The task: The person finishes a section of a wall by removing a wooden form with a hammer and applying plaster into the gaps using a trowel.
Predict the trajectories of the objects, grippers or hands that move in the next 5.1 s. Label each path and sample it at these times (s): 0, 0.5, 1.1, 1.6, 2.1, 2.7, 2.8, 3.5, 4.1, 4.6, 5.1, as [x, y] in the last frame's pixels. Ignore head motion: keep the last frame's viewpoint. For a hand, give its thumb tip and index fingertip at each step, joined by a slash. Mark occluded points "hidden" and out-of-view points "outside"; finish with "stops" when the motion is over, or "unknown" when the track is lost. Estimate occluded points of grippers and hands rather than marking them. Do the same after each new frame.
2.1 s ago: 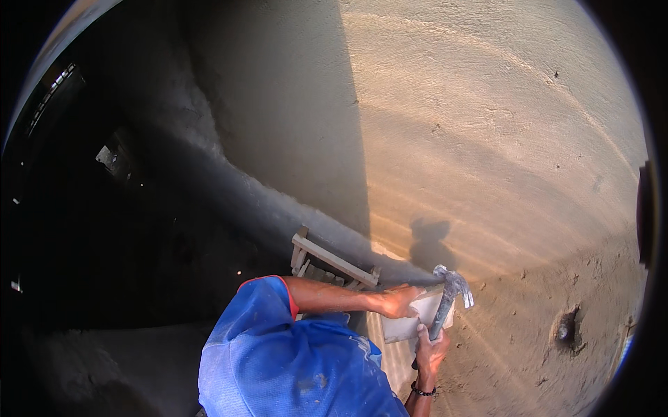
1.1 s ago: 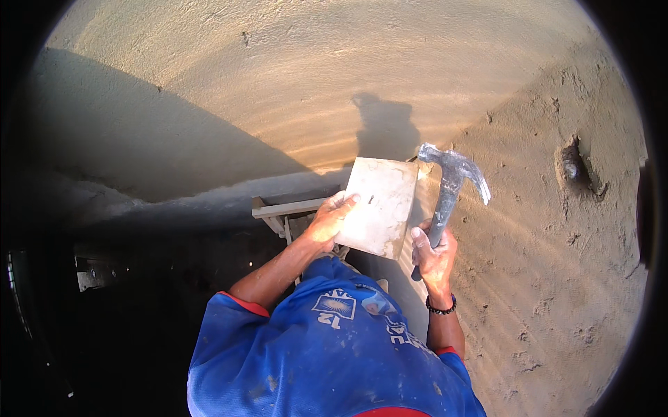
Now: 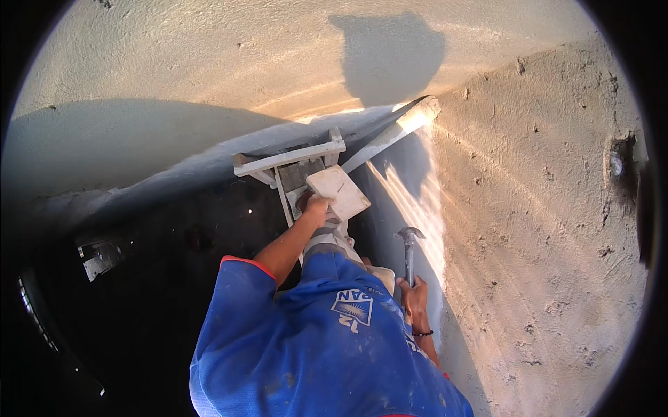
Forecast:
claw hammer: [409, 263] [396, 284] [372, 318] [380, 321] [381, 307] [427, 287] [444, 287] [499, 326] [496, 344] [507, 326] [587, 347]
pale square wooden board: [339, 192] [326, 190] [357, 223] [377, 207] [373, 180] hidden hidden hidden hidden hidden hidden
left hand: [333, 199]/[332, 194] [319, 193]/[319, 187] [354, 225]/[348, 218] [356, 232]/[349, 224] [337, 200]/[334, 193] [541, 209]/[553, 191] [605, 228]/[623, 209] unknown
right hand: [400, 281]/[403, 285] [386, 297]/[387, 301] [361, 326]/[359, 332] [368, 328]/[365, 334] [370, 315]/[368, 321] [409, 300]/[407, 298] [428, 300]/[425, 298] [474, 335]/[470, 336] [471, 349]/[474, 342] [481, 336]/[478, 330] [554, 370]/[568, 362]

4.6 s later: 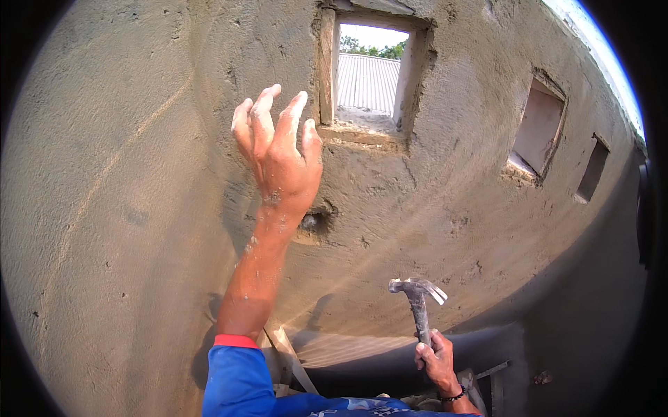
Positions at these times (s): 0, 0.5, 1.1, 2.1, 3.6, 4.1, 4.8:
claw hammer: [421, 318] [432, 251] [410, 135] [431, 144] [474, 170] [493, 206] [506, 222]
stained wooden board: [328, 67] [328, 67] [328, 67] [328, 67] hidden [329, 67] [374, 73]
left hand: [305, 129]/[303, 99] [346, 154]/[324, 125] [364, 152]/[329, 126] [357, 141]/[324, 119] [339, 35]/[321, 13] [318, 36]/[299, 27] [386, 28]/[363, 15]
right hand: [418, 344]/[418, 343] [442, 289]/[445, 267] [418, 175]/[423, 151] [428, 179]/[430, 162] [473, 206]/[472, 184] [492, 238]/[490, 221] [502, 253]/[500, 233]

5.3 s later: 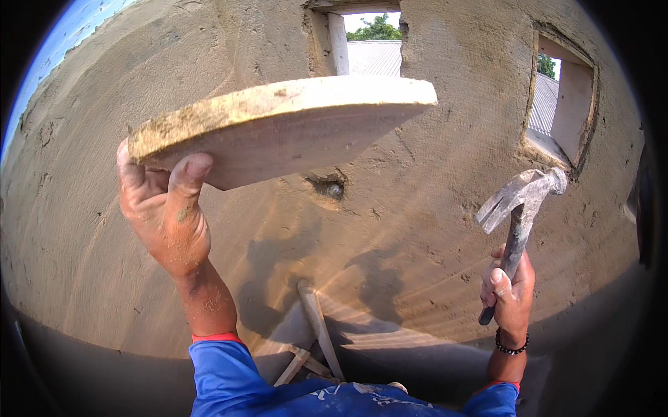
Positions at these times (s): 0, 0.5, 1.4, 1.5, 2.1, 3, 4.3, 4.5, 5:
claw hammer: [517, 238] [418, 278] [385, 310] [386, 311] [404, 335] [414, 330] [424, 364] [414, 345] [407, 348]
stained wooden board: [282, 133] [352, 313] [322, 310] [322, 310] [333, 315] [357, 359] hidden hidden hidden
left hand: [194, 148]/[170, 127] [307, 336]/[303, 334] [311, 324]/[314, 311] [311, 325]/[315, 311] [322, 329]/[328, 320] [347, 372]/[358, 358] [337, 384]/[337, 378] [357, 342]/[358, 331] [343, 96]/[353, 77]
right hand: [493, 269]/[494, 243] [393, 304]/[387, 287] [387, 325]/[389, 320] [388, 328]/[390, 321] [389, 351]/[392, 343] [413, 337]/[413, 347] [421, 372]/[426, 380] [412, 357]/[414, 364] [401, 360]/[407, 364]

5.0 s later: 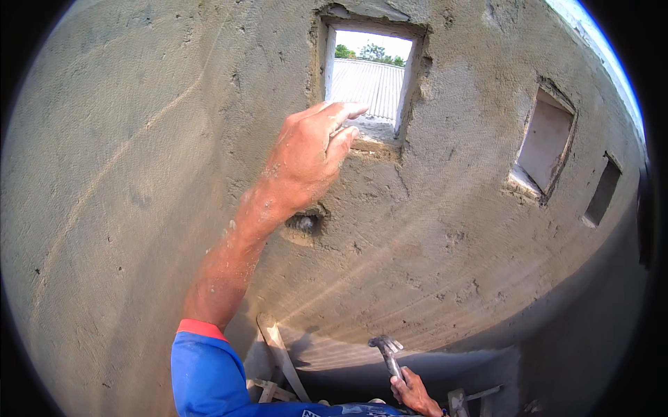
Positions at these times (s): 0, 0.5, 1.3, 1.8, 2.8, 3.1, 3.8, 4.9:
claw hammer: [394, 367] [403, 374] [406, 372] [408, 368] [402, 366] [398, 367] [404, 368] [391, 365]
left hand: [353, 129]/[362, 108] [361, 111]/[353, 109] [362, 109]/[353, 108] [360, 114]/[358, 115] [372, 91]/[373, 87] [377, 93]/[374, 84] [365, 103]/[360, 97] [352, 153]/[376, 123]
right hand: [391, 380]/[396, 381] [400, 397]/[407, 395] [404, 384]/[401, 390] [405, 382]/[402, 388] [400, 377]/[399, 384] [398, 378]/[396, 386] [403, 379]/[399, 386] [392, 377]/[391, 384]

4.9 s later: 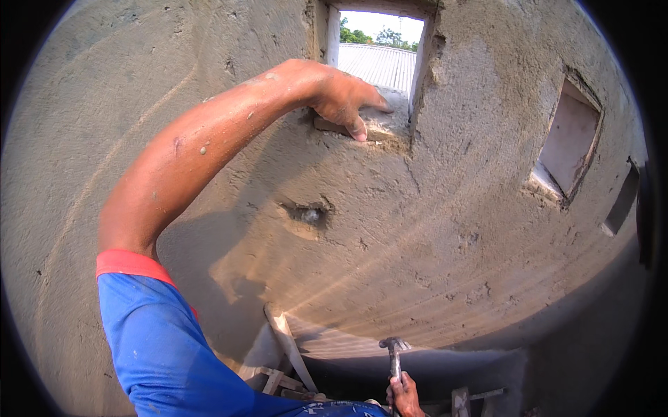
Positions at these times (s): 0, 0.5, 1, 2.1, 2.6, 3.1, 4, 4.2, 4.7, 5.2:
stained wooden board: [372, 118] [372, 118] [372, 118] [372, 118] [372, 118] [372, 118] [376, 128] [381, 125] [394, 112] [396, 114]
left hand: [359, 143]/[386, 110] [372, 127]/[383, 104] [394, 86]/[382, 80] [398, 69]/[387, 66] [381, 86]/[375, 86] [367, 117]/[389, 95] [350, 126]/[375, 111] [352, 129]/[373, 117] [360, 107]/[385, 98] [364, 110]/[374, 104]
right hand: [394, 377]/[393, 384] [391, 379]/[391, 385] [395, 382]/[394, 387] [395, 376]/[394, 383] [395, 377]/[394, 383] [396, 382]/[398, 386] [384, 375]/[388, 375] [381, 376]/[387, 376] [382, 379]/[386, 380] [377, 380]/[382, 381]

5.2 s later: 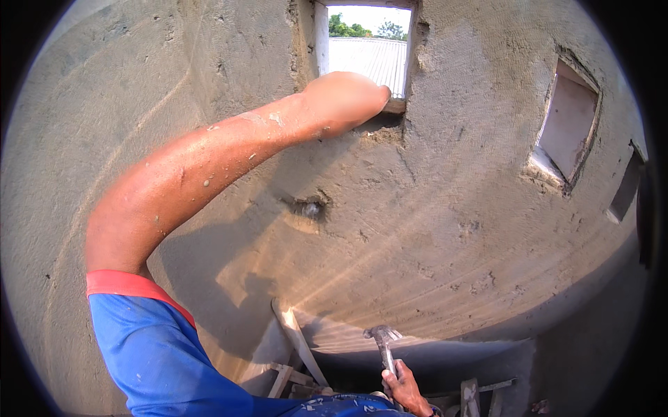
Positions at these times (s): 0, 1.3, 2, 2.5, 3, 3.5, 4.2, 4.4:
claw hammer: [387, 358] [389, 360] [423, 338] [436, 344] [441, 347] [388, 370] [381, 370] [402, 363]
stained wooden board: [388, 104] [370, 54] [347, 342] [381, 352] [360, 355] [352, 356] [354, 360] [354, 363]
left hand: [356, 103]/[367, 96] [339, 96]/[337, 61] [321, 348]/[316, 335] [349, 351]/[350, 336] [343, 358]/[344, 352] [337, 359]/[337, 355] [342, 364]/[345, 363] [341, 365]/[342, 364]
right hand: [383, 373]/[388, 373] [385, 374]/[390, 375] [408, 352]/[416, 347] [408, 365]/[425, 347] [428, 357]/[432, 347] [387, 380]/[395, 370] [382, 382]/[390, 376] [390, 377]/[396, 367]

